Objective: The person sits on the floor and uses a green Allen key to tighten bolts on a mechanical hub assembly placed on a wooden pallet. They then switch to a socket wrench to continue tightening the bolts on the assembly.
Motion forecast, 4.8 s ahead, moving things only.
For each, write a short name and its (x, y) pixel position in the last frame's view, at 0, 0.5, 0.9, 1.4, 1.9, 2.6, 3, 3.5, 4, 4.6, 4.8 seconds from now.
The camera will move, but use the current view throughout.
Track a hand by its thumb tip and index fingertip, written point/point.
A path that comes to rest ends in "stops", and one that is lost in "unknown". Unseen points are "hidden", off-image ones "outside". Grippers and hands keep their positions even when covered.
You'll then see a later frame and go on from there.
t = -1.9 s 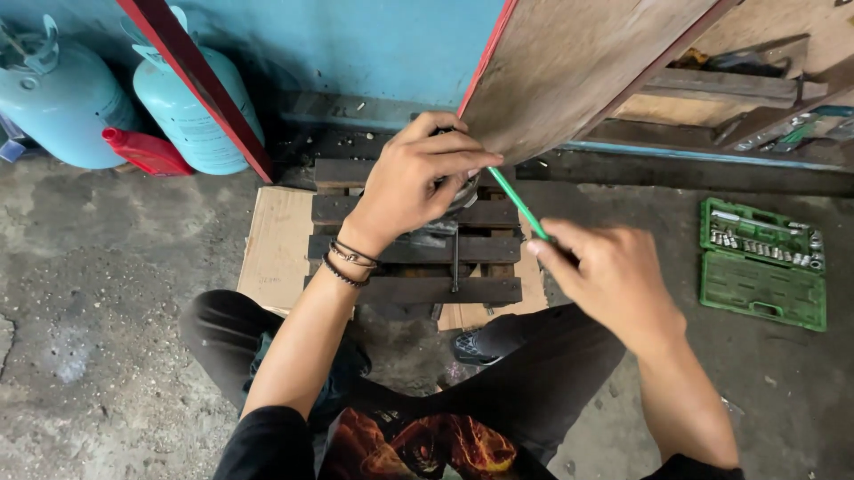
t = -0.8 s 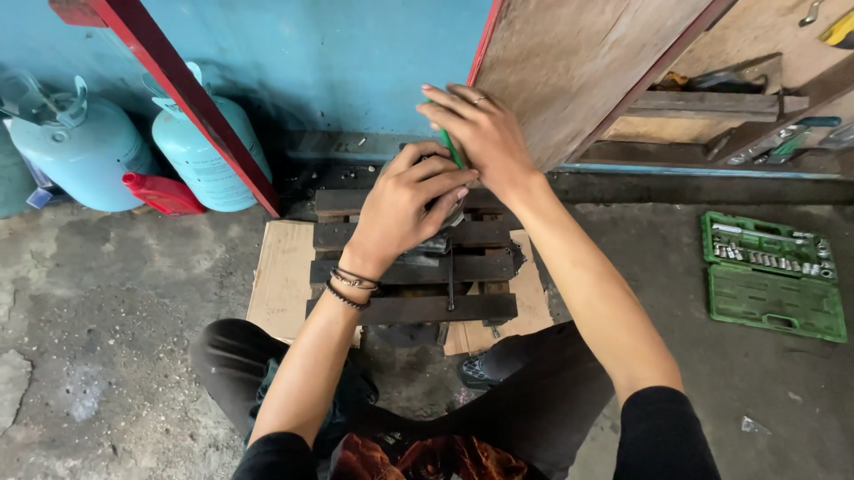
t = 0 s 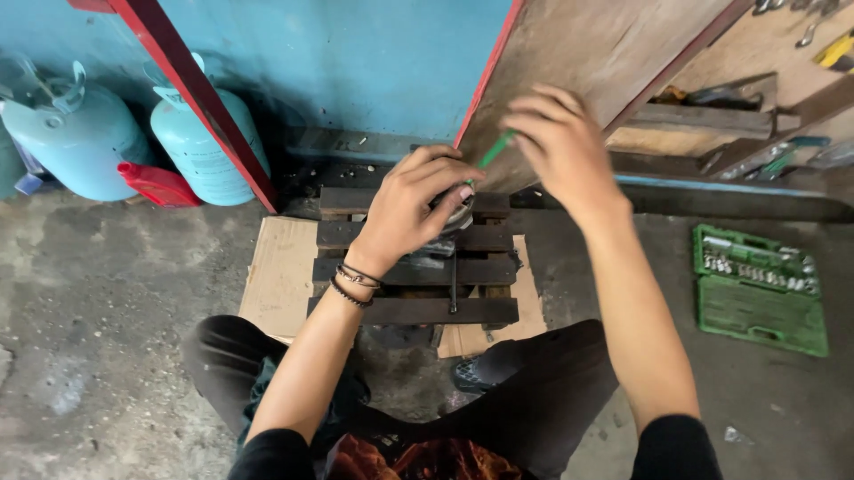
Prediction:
green Allen key: (496, 149) (514, 210) (508, 219) (501, 222) (505, 158) (474, 139) (500, 152) (519, 206) (517, 190) (452, 138) (456, 135)
right hand: (513, 140)/(501, 124) (536, 244)/(535, 230) (522, 259)/(521, 243) (511, 271)/(513, 246) (525, 150)/(504, 135) (480, 120)/(461, 98) (518, 145)/(507, 136) (547, 237)/(542, 223) (555, 205)/(545, 195) (437, 129)/(422, 110) (441, 132)/(428, 100)

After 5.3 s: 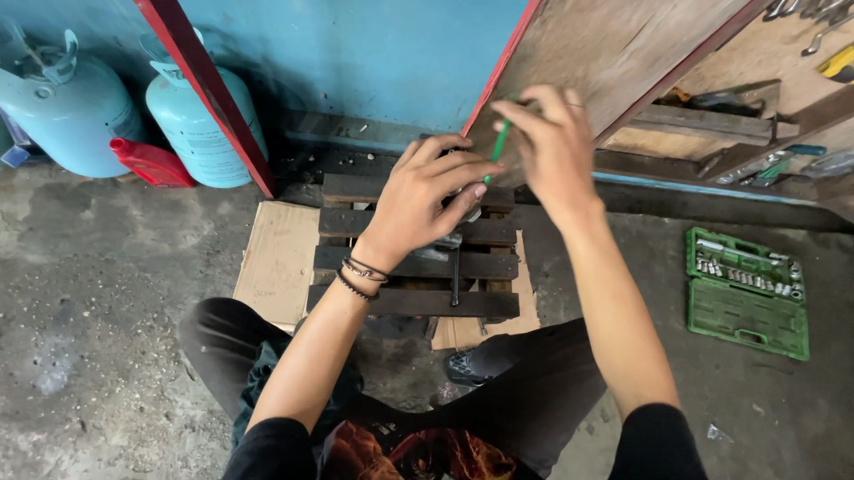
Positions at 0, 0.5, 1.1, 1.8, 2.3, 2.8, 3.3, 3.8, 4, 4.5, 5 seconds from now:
green Allen key: (502, 139) (532, 199) (515, 218) (526, 173) (473, 139) (487, 130) (528, 162) (527, 198) (528, 199) (515, 214) (530, 200)
left hand: (482, 189)/(500, 166) (477, 180)/(498, 177) (471, 184)/(498, 183) (481, 184)/(501, 174) (472, 180)/(493, 175) (482, 186)/(503, 154) (470, 173)/(498, 157) (482, 180)/(498, 171) stops
right hand: (511, 125)/(492, 106) (556, 223)/(551, 207) (532, 259)/(523, 236) (554, 174)/(543, 162) (463, 128)/(453, 112) (493, 109)/(467, 92) (551, 168)/(535, 156) (548, 218)/(537, 203) (550, 220)/(540, 203) (534, 254)/(524, 214) (562, 226)/(560, 211)

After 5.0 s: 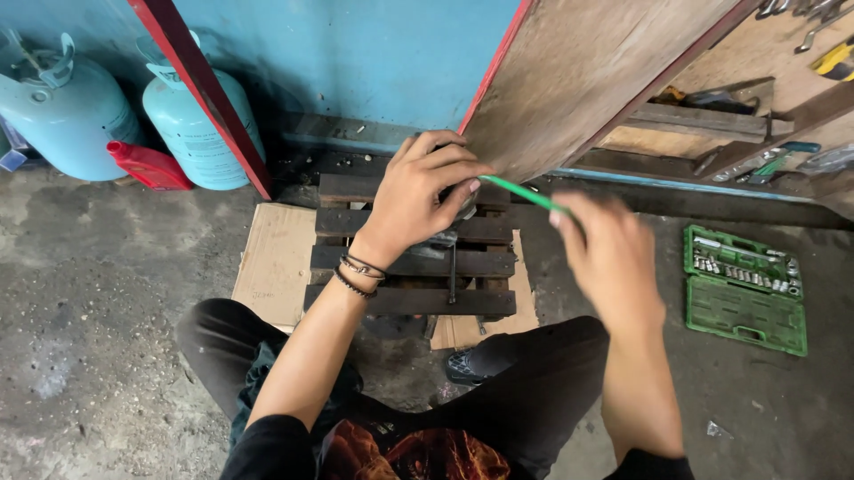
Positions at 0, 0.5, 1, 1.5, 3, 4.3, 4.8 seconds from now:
green Allen key: (524, 193) (474, 135) (469, 130) (520, 159) (496, 142) (528, 185) (519, 212)
right hand: (557, 219)/(556, 205) (476, 117)/(463, 105) (454, 114)/(442, 97) (545, 161)/(534, 149) (510, 122)/(501, 114) (547, 207)/(548, 196) (531, 242)/(530, 239)

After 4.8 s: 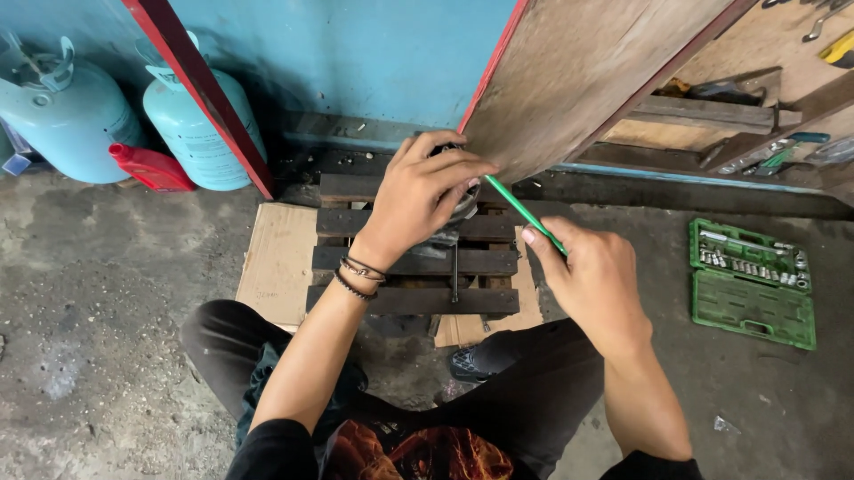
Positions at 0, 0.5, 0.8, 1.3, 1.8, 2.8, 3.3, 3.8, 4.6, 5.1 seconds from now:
green Allen key: (518, 207) (504, 216) (498, 224) (523, 161) (473, 130) (524, 177) (520, 212) (513, 219) (501, 141) (474, 131)
right hand: (530, 236)/(530, 233) (518, 262)/(510, 251) (506, 281)/(492, 248) (543, 160)/(537, 148) (473, 131)/(452, 87) (555, 189)/(549, 180) (528, 245)/(529, 229) (520, 258)/(524, 230) (520, 126)/(502, 114) (460, 113)/(452, 84)

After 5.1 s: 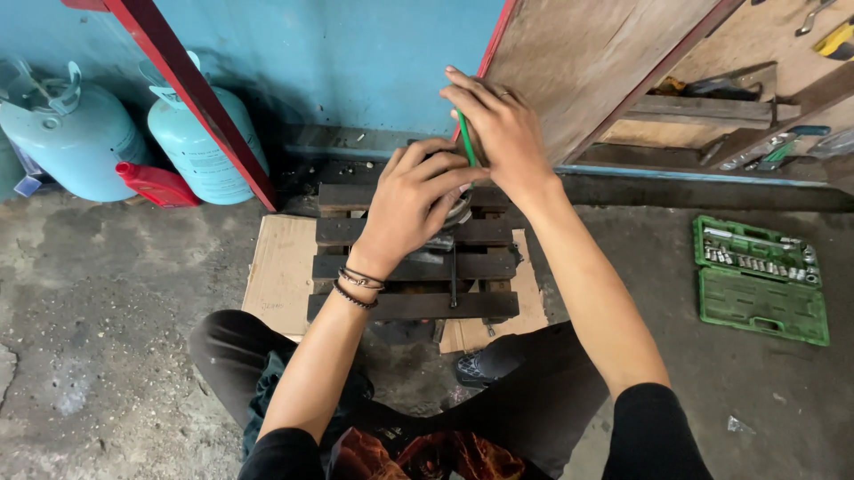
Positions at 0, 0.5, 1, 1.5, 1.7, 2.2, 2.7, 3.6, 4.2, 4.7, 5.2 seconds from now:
green Allen key: (466, 136) (517, 162) (516, 210) (515, 166) (485, 144) (466, 120) (401, 111) (360, 205) (497, 163) (517, 199) (511, 218)
left hand: (460, 192)/(486, 171) (462, 177)/(484, 166) (466, 180)/(483, 176) (473, 186)/(486, 177) (470, 185)/(484, 175) (470, 193)/(478, 178) (393, 174)/(406, 171) (348, 245)/(358, 245) (444, 200)/(459, 208) (470, 174)/(484, 166) (473, 184)/(479, 180)
right hand: (453, 120)/(444, 91) (546, 165)/(541, 156) (539, 243)/(540, 226) (536, 165)/(528, 151) (497, 129)/(480, 113) (468, 104)/(449, 71) (467, 195)/(461, 168) (479, 191)/(470, 162) (512, 173)/(546, 125) (551, 229)/(553, 218) (535, 259)/(537, 242)

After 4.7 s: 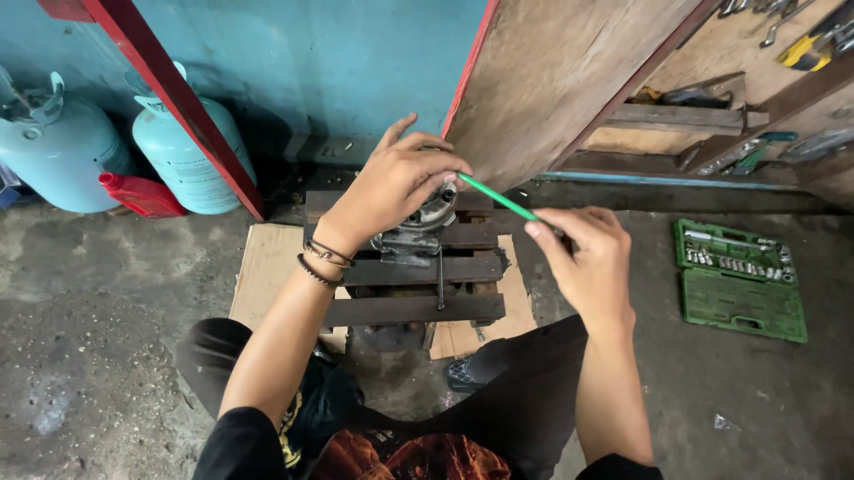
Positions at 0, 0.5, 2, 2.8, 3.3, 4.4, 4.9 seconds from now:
green Allen key: (499, 199) (493, 218) (474, 130) (504, 209) (485, 219) (444, 139) (498, 170)
right hand: (533, 227)/(534, 217) (517, 256)/(519, 240) (475, 121)/(470, 83) (532, 239)/(536, 233) (508, 262)/(517, 259) (419, 131)/(408, 98) (516, 178)/(520, 178)

